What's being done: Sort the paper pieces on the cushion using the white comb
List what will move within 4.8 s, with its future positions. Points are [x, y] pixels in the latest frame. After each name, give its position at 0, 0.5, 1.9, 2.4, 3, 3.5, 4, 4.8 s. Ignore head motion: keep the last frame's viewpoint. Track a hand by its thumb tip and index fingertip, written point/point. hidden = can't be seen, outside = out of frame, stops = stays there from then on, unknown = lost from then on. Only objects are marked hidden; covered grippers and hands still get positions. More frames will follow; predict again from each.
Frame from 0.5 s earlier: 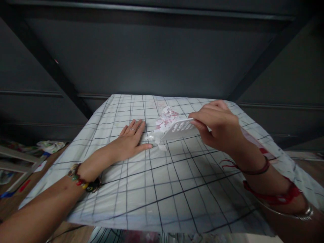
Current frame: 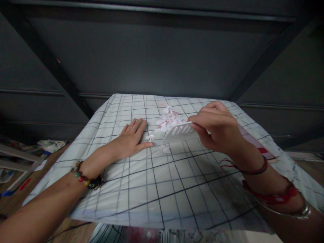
white plastic comb: [182, 132] [179, 134] [229, 188] [245, 209] [257, 199] [175, 128] [182, 128] [178, 131]
small white paper scraps: [165, 148] [164, 148] [205, 213] [216, 238] hidden hidden hidden hidden
left hand: [154, 143]/[145, 122] [148, 135]/[139, 119] [161, 174]/[170, 137] [160, 170]/[171, 138] [159, 159]/[164, 128] [146, 153]/[144, 124] [146, 158]/[146, 125] [145, 157]/[147, 124]
right hand: [194, 124]/[193, 131] [191, 126]/[186, 131] [253, 171]/[243, 176] [270, 193]/[258, 197] [294, 191]/[277, 193] [183, 119]/[181, 124] [193, 121]/[192, 128] [191, 125]/[187, 128]

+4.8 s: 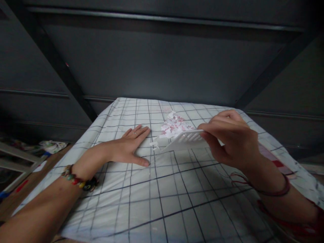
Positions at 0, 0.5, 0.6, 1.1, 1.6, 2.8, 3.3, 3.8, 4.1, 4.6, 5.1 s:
white plastic comb: [186, 140] [183, 135] [179, 137] [183, 145] [180, 144] [184, 152] [172, 187] [174, 195] [177, 215] [145, 227] outside
small pink paper piece: hidden [156, 149] [156, 149] [153, 157] [150, 161] [150, 182] [138, 207] [138, 207] [138, 207] outside outside
right hand: [202, 133]/[197, 137] [200, 131]/[194, 135] [197, 133]/[191, 137] [202, 138]/[198, 146] [201, 140]/[191, 145] [203, 146]/[199, 150] [207, 193]/[187, 185] [215, 205]/[197, 212] [212, 225]/[193, 224] [175, 231]/[166, 236] unknown

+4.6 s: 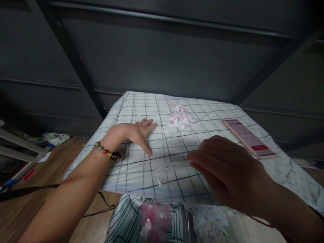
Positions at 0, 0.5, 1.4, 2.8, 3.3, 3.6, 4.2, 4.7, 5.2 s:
white plastic comb: [177, 165] [190, 179] [192, 123] [185, 121] [189, 126] [192, 130] [200, 135] [223, 152] [260, 180]
small pink paper piece: [158, 181] [150, 193] hidden hidden hidden hidden hidden hidden hidden
small white paper scraps: [165, 131] [165, 131] [165, 131] [165, 133] [170, 137] [172, 142] [183, 151] [195, 163] [220, 192]
left hand: [150, 157]/[157, 124] [149, 156]/[156, 123] [160, 141]/[154, 118] unknown
right hand: [198, 162]/[191, 169] [226, 178]/[208, 184] [204, 115]/[201, 118] [199, 115]/[194, 122] [204, 120]/[197, 125] [206, 123]/[201, 127] [214, 127]/[209, 134] [238, 142]/[233, 150] [292, 173]/[277, 172]

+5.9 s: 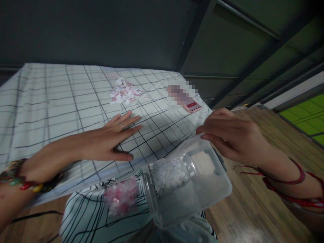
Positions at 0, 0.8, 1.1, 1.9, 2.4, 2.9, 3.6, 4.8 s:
white plastic comb: [188, 145] [114, 95] [111, 98] [108, 129] [107, 154] [121, 141] [140, 72] [132, 79]
left hand: [129, 156]/[143, 128] [91, 134]/[83, 99] [90, 135]/[84, 100] [85, 163]/[100, 116] [87, 171]/[107, 120] [102, 153]/[105, 112] [110, 115]/[97, 100] [107, 99]/[93, 88]
right hand: [204, 136]/[195, 138] [118, 82]/[120, 89] [118, 87]/[123, 97] [119, 113]/[123, 123] [116, 140]/[127, 146] [132, 126]/[137, 129] [147, 63]/[142, 65] [146, 73]/[134, 71]

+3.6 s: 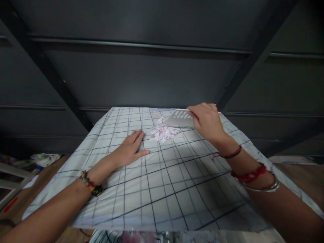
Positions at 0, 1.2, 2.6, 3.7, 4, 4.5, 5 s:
white plastic comb: [182, 119] [175, 126] [175, 128] [199, 125] [199, 126] [194, 129] [192, 130]
left hand: [150, 151]/[143, 134] [151, 135]/[143, 124] [153, 141]/[150, 130] [155, 140]/[153, 131] [157, 140]/[155, 132] stops
right hand: [191, 113]/[185, 113] [188, 122]/[177, 119] [189, 124]/[177, 122] [202, 117]/[194, 117] [204, 117]/[196, 119] [200, 119]/[191, 121] [198, 121]/[189, 121]

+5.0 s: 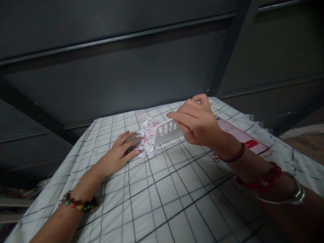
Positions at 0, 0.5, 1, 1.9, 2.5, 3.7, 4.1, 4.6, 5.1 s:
white plastic comb: [173, 132] [170, 134] [171, 135] [172, 138] [174, 137] [173, 141] [173, 141] [171, 141] [170, 146]
pale pink paper piece: [151, 155] [151, 155] [154, 157] [158, 161] [159, 167] [159, 167] [159, 167] [159, 167] [158, 174]
left hand: [140, 151]/[142, 139] [141, 153]/[143, 140] [142, 155]/[144, 141] [143, 158]/[144, 142] [150, 172]/[158, 163] [151, 172]/[157, 168] [153, 176]/[159, 172] [151, 170]/[157, 170] [151, 171]/[157, 171]
right hand: [177, 119]/[168, 121] [177, 120]/[167, 125] [176, 122]/[168, 126] [175, 125]/[171, 128] [176, 123]/[173, 127] [174, 127]/[171, 130] [174, 126]/[172, 130] [173, 127]/[171, 131] [172, 130]/[169, 134]

